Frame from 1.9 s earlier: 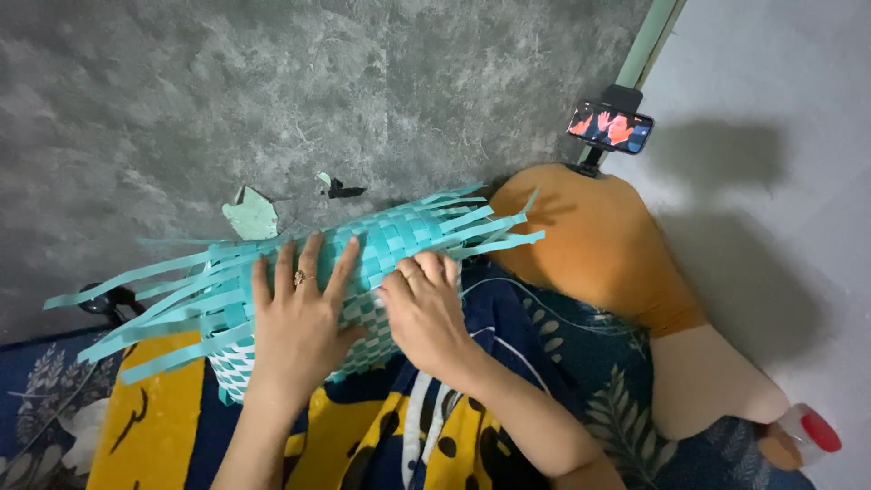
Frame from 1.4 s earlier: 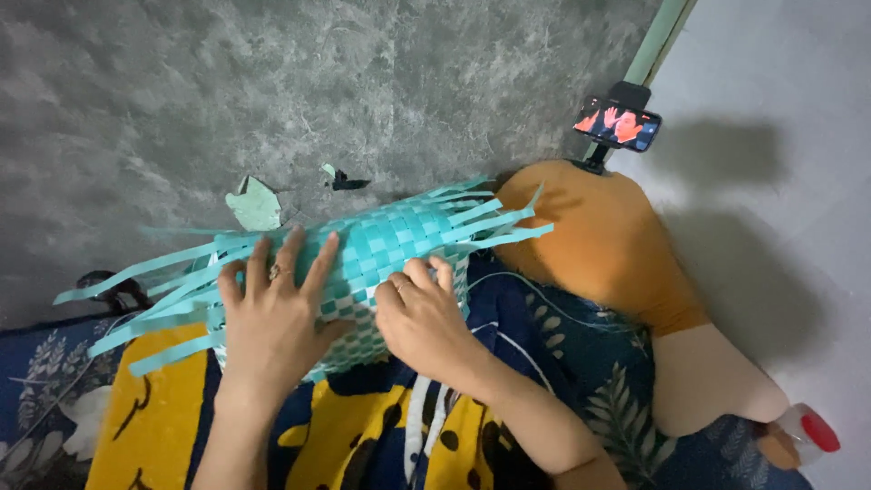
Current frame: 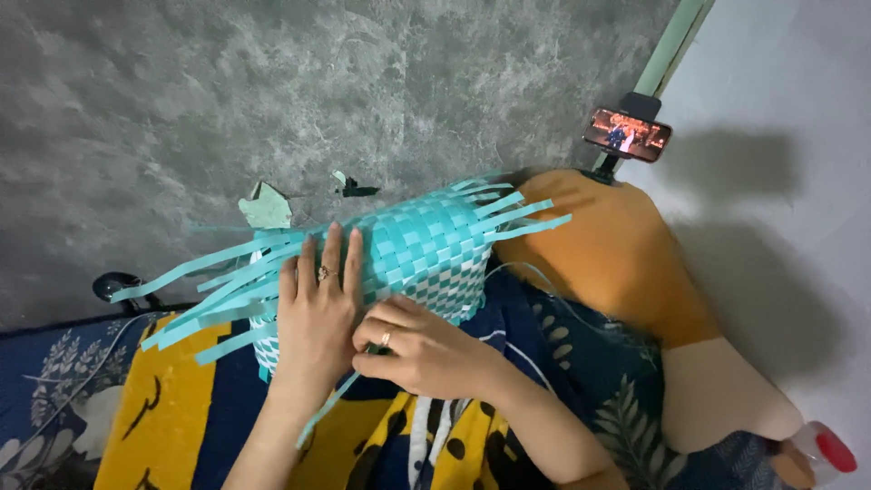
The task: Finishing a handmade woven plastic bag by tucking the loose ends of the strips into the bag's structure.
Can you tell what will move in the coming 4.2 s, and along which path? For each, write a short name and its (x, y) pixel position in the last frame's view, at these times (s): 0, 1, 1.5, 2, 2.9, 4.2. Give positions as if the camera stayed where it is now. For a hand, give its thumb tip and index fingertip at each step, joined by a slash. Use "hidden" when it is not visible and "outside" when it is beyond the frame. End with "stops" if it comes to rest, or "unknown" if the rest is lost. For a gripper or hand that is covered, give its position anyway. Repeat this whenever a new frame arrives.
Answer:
turquoise plastic strip: (333, 397) (430, 281) (419, 280) (410, 275) (407, 280) (402, 281)
left hand: (347, 270)/(357, 230) (373, 318)/(360, 238) (371, 319)/(357, 234) (373, 316)/(357, 233) (371, 320)/(357, 236) (371, 301)/(345, 295)
right hand: (359, 356)/(357, 364) (432, 280)/(443, 296) (421, 296)/(430, 309) (413, 284)/(424, 300) (410, 285)/(416, 289) (404, 280)/(413, 286)

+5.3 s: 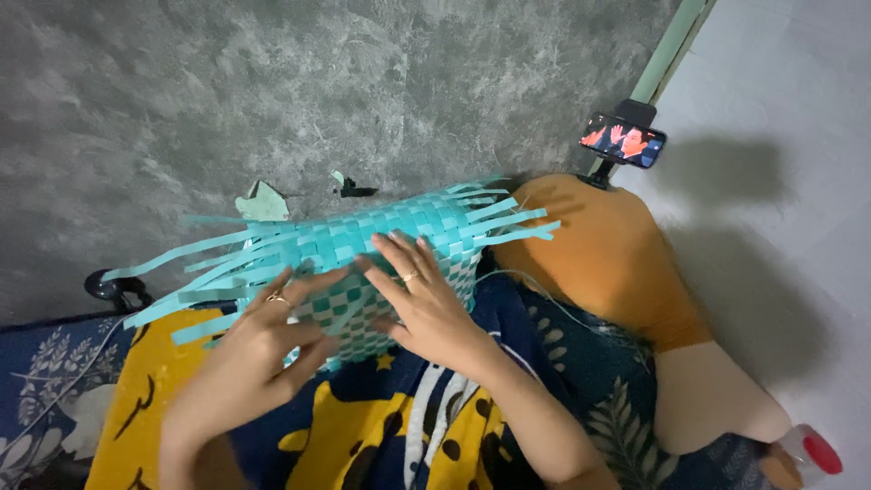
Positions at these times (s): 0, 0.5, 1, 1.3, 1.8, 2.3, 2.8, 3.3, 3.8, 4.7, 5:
turquoise plastic strip: (333, 324) (328, 339) (277, 369) (269, 371) (341, 412) (370, 331) (374, 320) (376, 308) (355, 351) (382, 303) (360, 334)
left hand: (340, 346)/(326, 365) (279, 383)/(302, 394) (112, 453)/(126, 475) (80, 448)/(63, 463) (297, 401)/(295, 411) (344, 355)/(339, 329) (359, 320)/(360, 252) (347, 320)/(365, 256) (358, 318)/(368, 254) (362, 328)/(366, 267) (355, 328)/(368, 266)
right hand: (377, 318)/(361, 264) (383, 324)/(365, 253) (390, 323)/(366, 256) (390, 323)/(365, 253) (368, 417)/(355, 392) (392, 343)/(383, 333) (403, 343)/(391, 340) (390, 323)/(389, 329) (372, 360)/(378, 355) (399, 310)/(405, 317) (368, 343)/(382, 350)

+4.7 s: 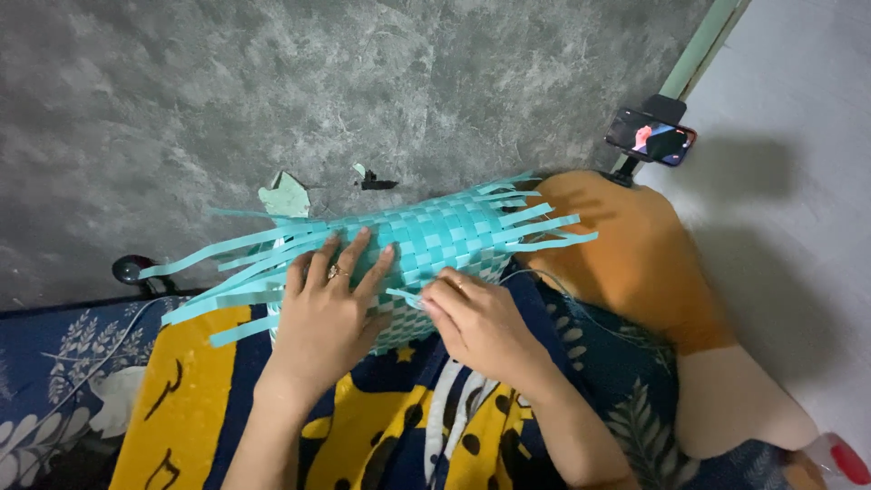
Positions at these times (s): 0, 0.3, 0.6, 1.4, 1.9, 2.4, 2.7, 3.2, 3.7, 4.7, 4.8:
turquoise plastic strip: (406, 295) (384, 326) (377, 346) (415, 291) (411, 292) (397, 296) (415, 298) (399, 297) (407, 294) (301, 341) (293, 347)
left hand: (383, 320)/(389, 259) (376, 319)/(391, 257) (370, 319)/(390, 257) (380, 319)/(390, 242) (379, 315)/(388, 243) (379, 318)/(389, 253) (375, 324)/(385, 252) (383, 312)/(377, 247) (375, 321)/(348, 306) (236, 376)/(197, 416) (220, 381)/(179, 420)
right hand: (423, 302)/(428, 310) (391, 335)/(405, 342) (385, 347)/(396, 351) (427, 299)/(443, 322) (420, 302)/(433, 326) (405, 294)/(414, 304) (417, 313)/(434, 312) (392, 293)/(413, 305) (406, 303)/(426, 313) (382, 321)/(374, 272) (386, 318)/(372, 272)

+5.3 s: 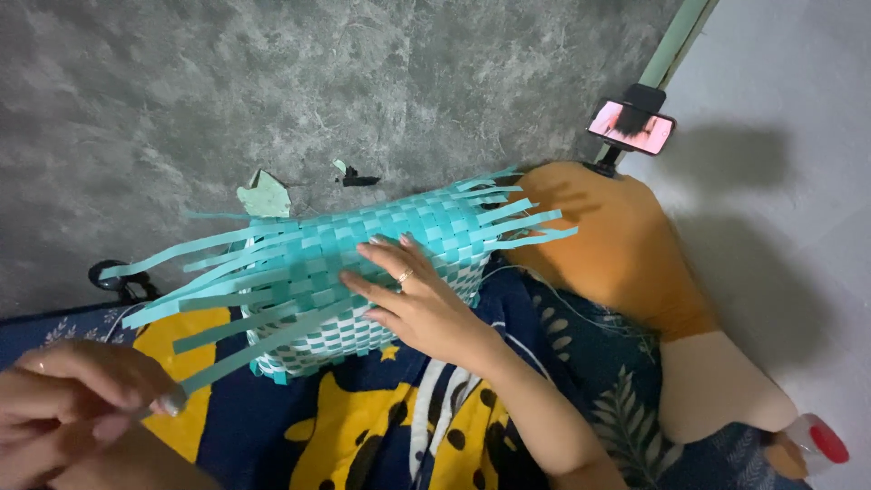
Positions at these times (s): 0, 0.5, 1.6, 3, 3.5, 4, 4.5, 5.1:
turquoise and white woven bag: (362, 282) (363, 281) (366, 283) (370, 275) (380, 276) (378, 273) (381, 278) (372, 281)
turquoise plastic strip: (259, 350) (262, 396) (315, 403) (380, 300) (357, 293) (350, 301) (345, 306) (259, 324)
left hand: (139, 409)/(104, 444) (205, 391)/(198, 423) (254, 403)/(263, 395) (324, 332)/(326, 242) (332, 328)/(326, 244) (325, 322)/(295, 284) (324, 327)/(280, 346) (267, 376)/(233, 396)
right hand: (368, 313)/(341, 276) (362, 318)/(342, 274) (359, 324)/(340, 275) (395, 299)/(412, 326) (358, 300)/(379, 315) (351, 301)/(371, 315) (366, 312)/(378, 315) (342, 319)/(324, 280)

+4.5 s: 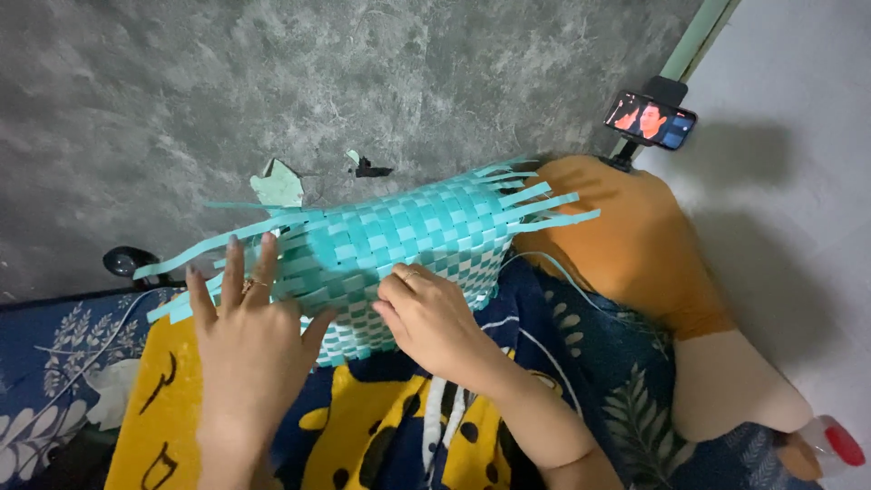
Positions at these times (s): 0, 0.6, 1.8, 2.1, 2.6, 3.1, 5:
turquoise and white woven bag: (392, 269) (383, 273) (373, 267) (373, 264) (377, 266) (383, 263) (392, 275)
turquoise plastic strip: (357, 297) (274, 312) (349, 299) (359, 298) (342, 301) (343, 299) hidden
left hand: (336, 317)/(292, 335) (281, 364)/(248, 383) (303, 316)/(309, 247) (285, 314)/(311, 251) (296, 321)/(316, 260) (266, 316)/(317, 255) (362, 381)/(356, 284)
right hand: (377, 303)/(389, 306) (353, 309)/(336, 270) (358, 323)/(372, 331) (363, 312)/(377, 320) (338, 309)/(359, 318) (346, 308)/(364, 317) (486, 241)/(491, 219)

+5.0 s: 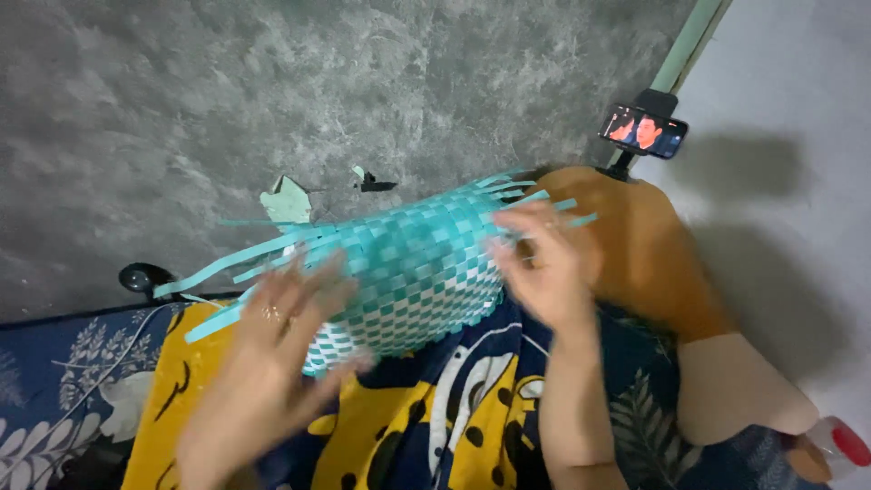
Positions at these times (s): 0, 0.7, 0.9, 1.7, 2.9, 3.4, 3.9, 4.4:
turquoise and white woven bag: (395, 279) (406, 275) (418, 276) (416, 275) (344, 288) (343, 285) (341, 286) (330, 291)
turquoise plastic strip: hidden hidden hidden (630, 231) (457, 246) (540, 258) (545, 232) (543, 228)
left hand: (368, 380)/(361, 287) (357, 317)/(328, 229) (369, 328)/(353, 233) (444, 291)/(410, 202) (352, 308)/(319, 221) (354, 306)/(320, 218) (431, 273)/(429, 195) (396, 230)/(400, 221)
right hand: (483, 247)/(487, 226) (503, 232)/(507, 210) (508, 237)/(512, 225) (696, 243)/(693, 240) (468, 246)/(478, 255) (455, 243)/(465, 255) (464, 244)/(470, 255) (467, 245)/(472, 253)

